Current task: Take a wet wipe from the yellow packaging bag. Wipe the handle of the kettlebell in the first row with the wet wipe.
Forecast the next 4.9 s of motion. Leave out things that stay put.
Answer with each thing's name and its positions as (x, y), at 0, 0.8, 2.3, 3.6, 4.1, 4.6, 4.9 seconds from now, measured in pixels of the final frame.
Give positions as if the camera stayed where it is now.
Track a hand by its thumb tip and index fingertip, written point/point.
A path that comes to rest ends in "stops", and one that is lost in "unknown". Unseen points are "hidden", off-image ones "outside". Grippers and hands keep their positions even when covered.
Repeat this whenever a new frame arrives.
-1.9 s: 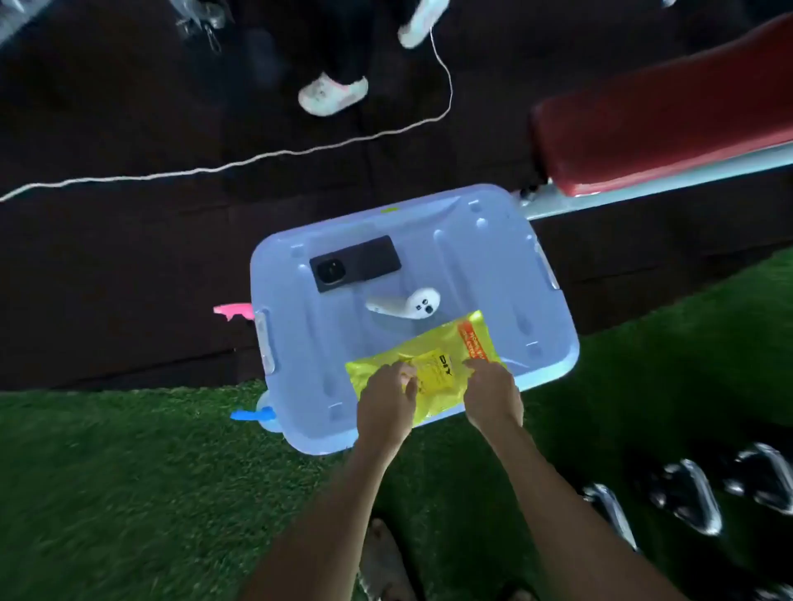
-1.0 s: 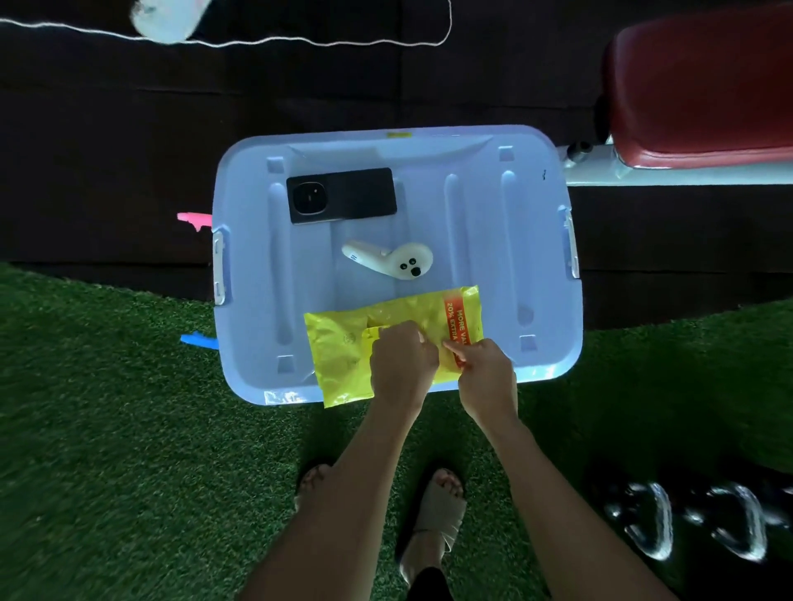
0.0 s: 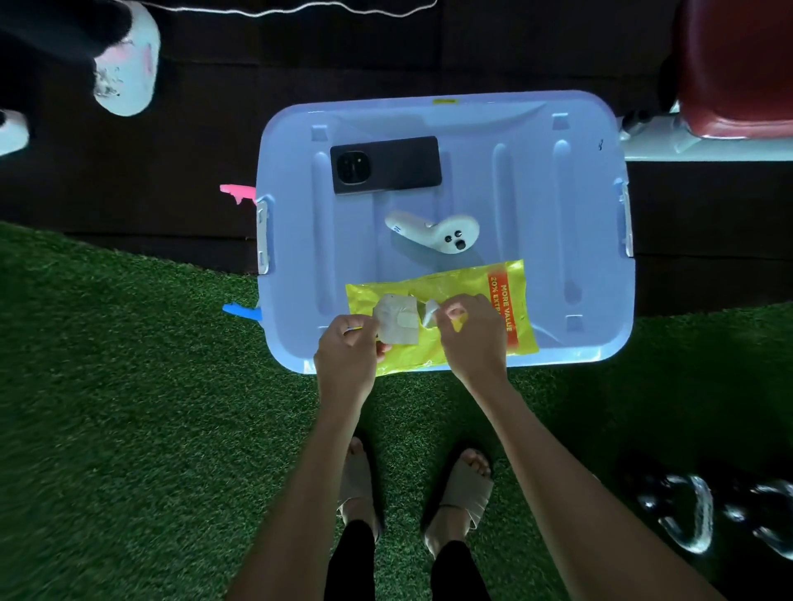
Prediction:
white wet wipe: (432, 313) (496, 320) (607, 526) (598, 508) (582, 509) (616, 541) (618, 538)
small black kettlebell with chrome handle: hidden hidden (592, 518) (578, 499) (577, 489) (579, 515) (580, 522)
left hand: (371, 321)/(372, 322) (457, 344)/(466, 313) (593, 508)/(611, 508) (577, 462)/(601, 465) (576, 454)/(600, 454) (591, 505)/(616, 506) (596, 530)/(640, 534)
right hand: (438, 310)/(440, 317) (499, 330)/(500, 307) (611, 535)/(616, 523) (599, 517)/(607, 513) (584, 507)/(596, 511) (616, 545)/(619, 544) (619, 540)/(617, 535)

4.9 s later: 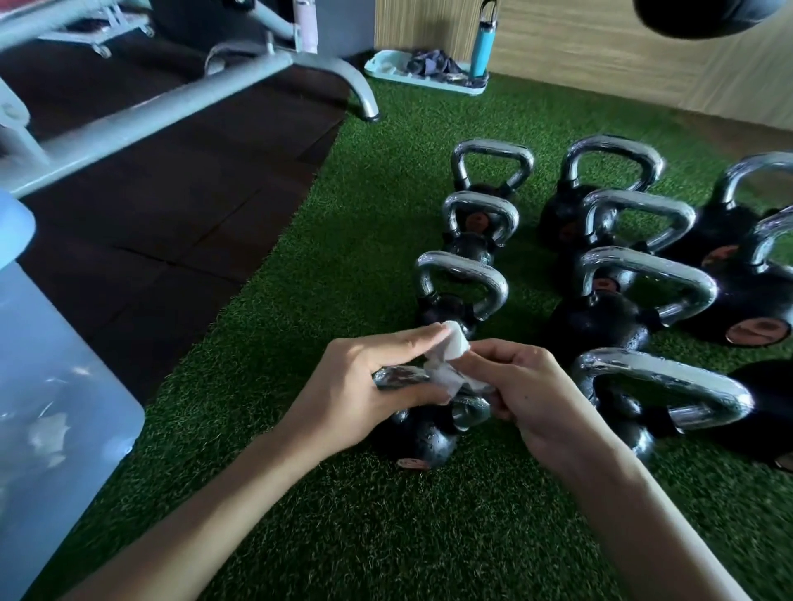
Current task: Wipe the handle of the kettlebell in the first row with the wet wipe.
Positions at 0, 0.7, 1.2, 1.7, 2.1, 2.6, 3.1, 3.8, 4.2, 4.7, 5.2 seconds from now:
white wet wipe: (451, 359) (436, 376) (381, 386) (402, 361) (393, 347) (391, 354) (393, 349) (420, 379) (443, 429) (400, 399) (480, 354)
small black kettlebell with chrome handle: (421, 419) (426, 423) (417, 415) (424, 404) (415, 401) (407, 403) (412, 400) (428, 400) (414, 399) (417, 405) (431, 403)
left hand: (438, 393)/(437, 321) (427, 382)/(436, 358) (369, 396)/(370, 356) (398, 366)/(391, 344) (387, 350)/(376, 331) (392, 368)/(381, 342) (400, 356)/(388, 343) (433, 399)/(421, 385) (450, 453)/(438, 434) (408, 411)/(399, 401) (462, 383)/(428, 331)
right hand: (452, 358)/(450, 362) (452, 395)/(453, 370) (453, 396)/(452, 365) (453, 389)/(463, 376) (440, 401)/(452, 382) (432, 401)/(443, 383) (437, 400)/(442, 382) (453, 406)/(440, 385) (457, 408)/(442, 386) (449, 416)/(444, 356) (481, 366)/(485, 341)

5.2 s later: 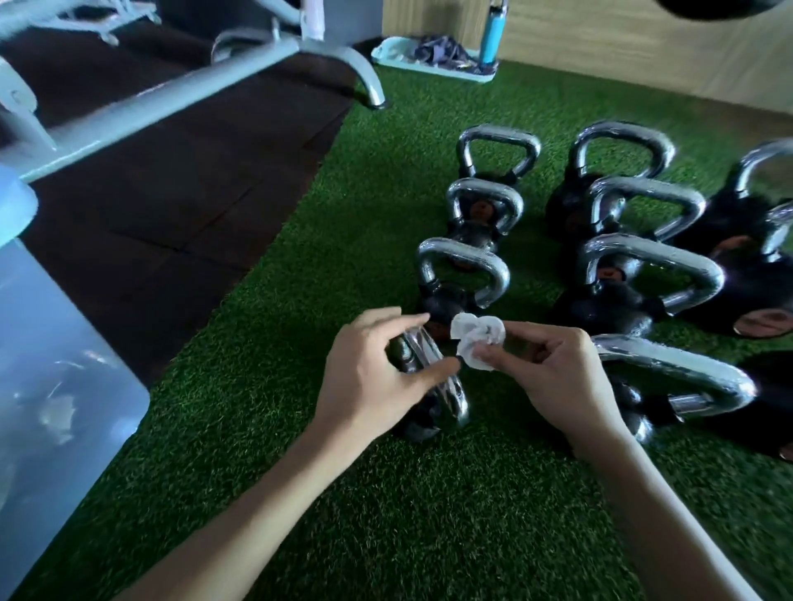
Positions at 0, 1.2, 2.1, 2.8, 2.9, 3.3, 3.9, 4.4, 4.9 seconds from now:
white wet wipe: (477, 338) (337, 343) (331, 345) (362, 416) (355, 402) (362, 406) (361, 411) (339, 393) (341, 377)
small black kettlebell with chrome handle: (428, 387) (369, 394) (368, 392) (359, 389) (359, 387) (356, 392) (364, 394) (357, 396) (358, 397)
left hand: (458, 367)/(425, 315) (338, 406)/(305, 340) (329, 416)/(305, 339) stops
right hand: (477, 350)/(482, 326) (339, 348)/(340, 342) (322, 341)/(323, 337) (356, 417)/(355, 404) (352, 406)/(348, 392) (354, 406)/(347, 400) (354, 416)/(346, 419) (343, 400)/(334, 392) (335, 375)/(333, 361)

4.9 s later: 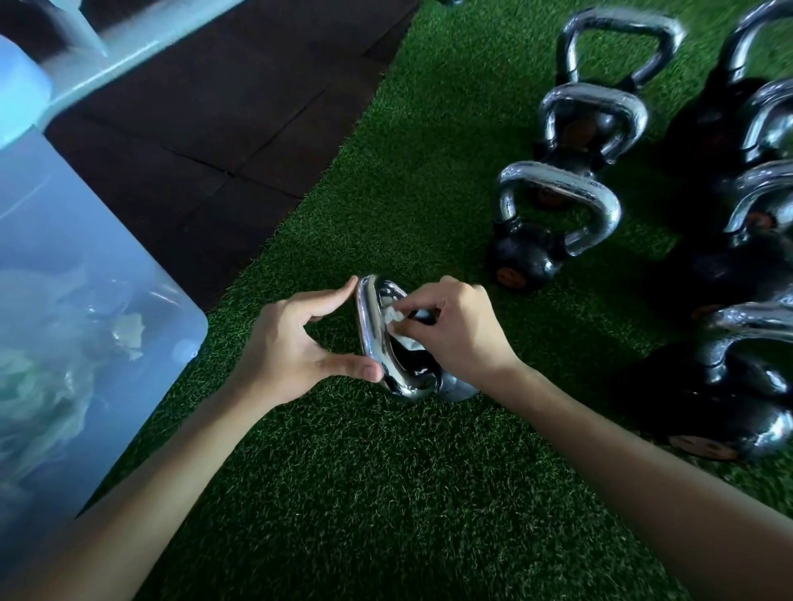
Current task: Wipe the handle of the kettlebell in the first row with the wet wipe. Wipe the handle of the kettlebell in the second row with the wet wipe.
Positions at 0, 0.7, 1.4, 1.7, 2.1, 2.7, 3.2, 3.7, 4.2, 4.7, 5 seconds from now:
white wet wipe: (399, 323) (419, 299) (523, 245) (518, 255) (562, 324) (633, 166) (596, 176) (592, 171) (564, 163) (572, 170) (578, 191)
small black kettlebell with chrome handle: (414, 344) (429, 341) (480, 343) (464, 339) (464, 344) (461, 338) stops
small black kettlebell with chrome handle: (541, 228) (541, 228) (541, 228) (541, 228) (541, 228) (541, 228) (550, 222) (551, 214) (537, 206) stops
left hand: (379, 367)/(355, 276) (400, 364)/(371, 260) (511, 350)/(484, 276) (453, 339)/(460, 273) (439, 304)/(446, 268) (526, 178)/(535, 162) (546, 175)/(544, 164) (555, 174)/(558, 161) (517, 173)/(534, 149) (492, 174)/(509, 148) (487, 175)/(504, 148)
right hand: (393, 322)/(391, 305) (415, 299)/(415, 288) (531, 257)/(523, 236) (524, 264)/(513, 249) (556, 335)/(550, 319) (634, 159)/(639, 154) (584, 165)/(591, 156) (586, 177)/(594, 175) (565, 169)/(559, 143) (569, 170)/(578, 154) (573, 189)/(588, 175)

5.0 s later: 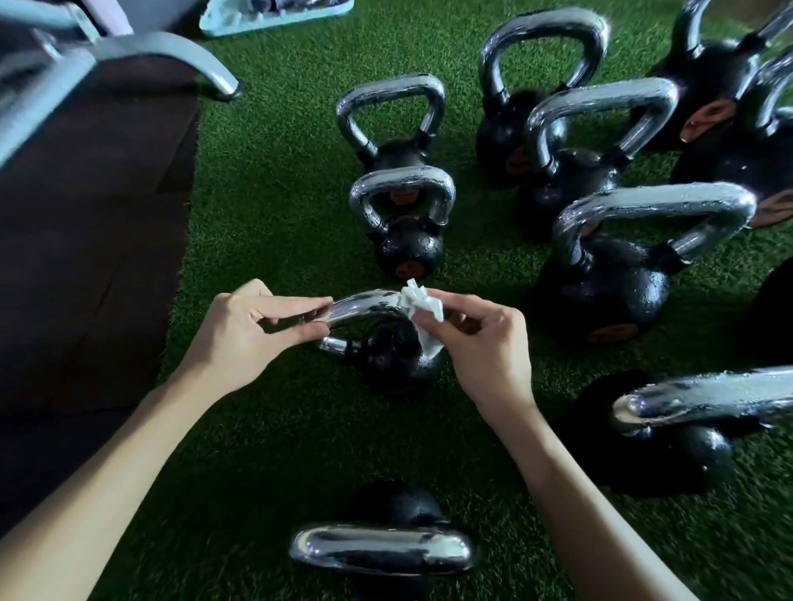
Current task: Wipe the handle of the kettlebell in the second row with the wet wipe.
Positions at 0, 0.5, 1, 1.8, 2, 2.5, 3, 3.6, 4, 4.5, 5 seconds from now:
white wet wipe: (423, 311) (474, 295) (424, 274) (372, 307) (400, 303) (385, 310) (367, 310) (381, 284) (373, 266) (406, 295) (442, 353)
small black kettlebell with chrome handle: (388, 343) (402, 338) (407, 341) (409, 340) (428, 342) (422, 343) (415, 338) (408, 325) (406, 322) (414, 320) (413, 314)
left hand: (322, 333)/(325, 297) (368, 321)/(373, 282) (414, 291)/(411, 232) (372, 303)/(369, 280) (401, 303)/(404, 267) (376, 314)/(376, 291) (364, 322)/(362, 304) (381, 285)/(374, 282) (380, 272)/(377, 273) (421, 305)/(404, 299) (459, 366)/(445, 354)
right hand: (417, 311)/(422, 291) (472, 288)/(468, 290) (418, 258)/(420, 289) (421, 302)/(417, 272) (463, 308)/(458, 282) (454, 304)/(451, 283) (449, 301)/(451, 282) (432, 308)/(434, 304) (426, 295)/(428, 290) (433, 292)/(426, 288) (435, 293)/(429, 290)

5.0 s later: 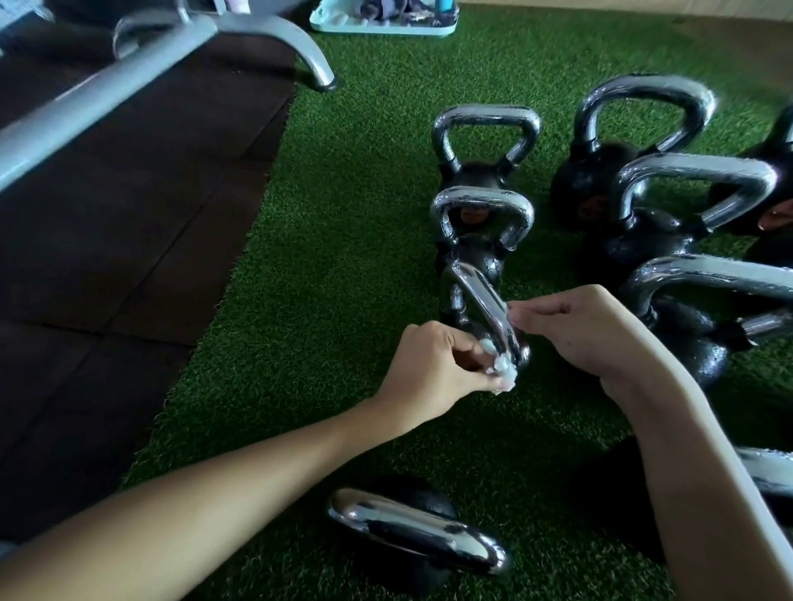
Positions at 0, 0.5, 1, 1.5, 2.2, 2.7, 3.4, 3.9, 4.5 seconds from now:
white wet wipe: (499, 368) (501, 301) (505, 314) (439, 317) (407, 279) (404, 326) (439, 376) (434, 381) (419, 374)
small black kettlebell with chrome handle: (478, 325) (481, 337) (476, 328) (427, 352) (427, 345) (415, 346) (424, 340) stops
left hand: (514, 384)/(502, 369) (497, 315)/(488, 282) (483, 307)/(442, 266) (384, 348)/(383, 305) (384, 333)/(384, 294) (378, 330)/(382, 295) (383, 328)/(389, 292) stops
right hand: (506, 310)/(503, 306) (514, 287)/(488, 291) (506, 302)/(501, 293) (434, 305)/(436, 294) (407, 278)/(405, 268) (406, 326)/(405, 312) (435, 363)/(434, 351) (431, 382)/(418, 359) (420, 372)/(412, 355)

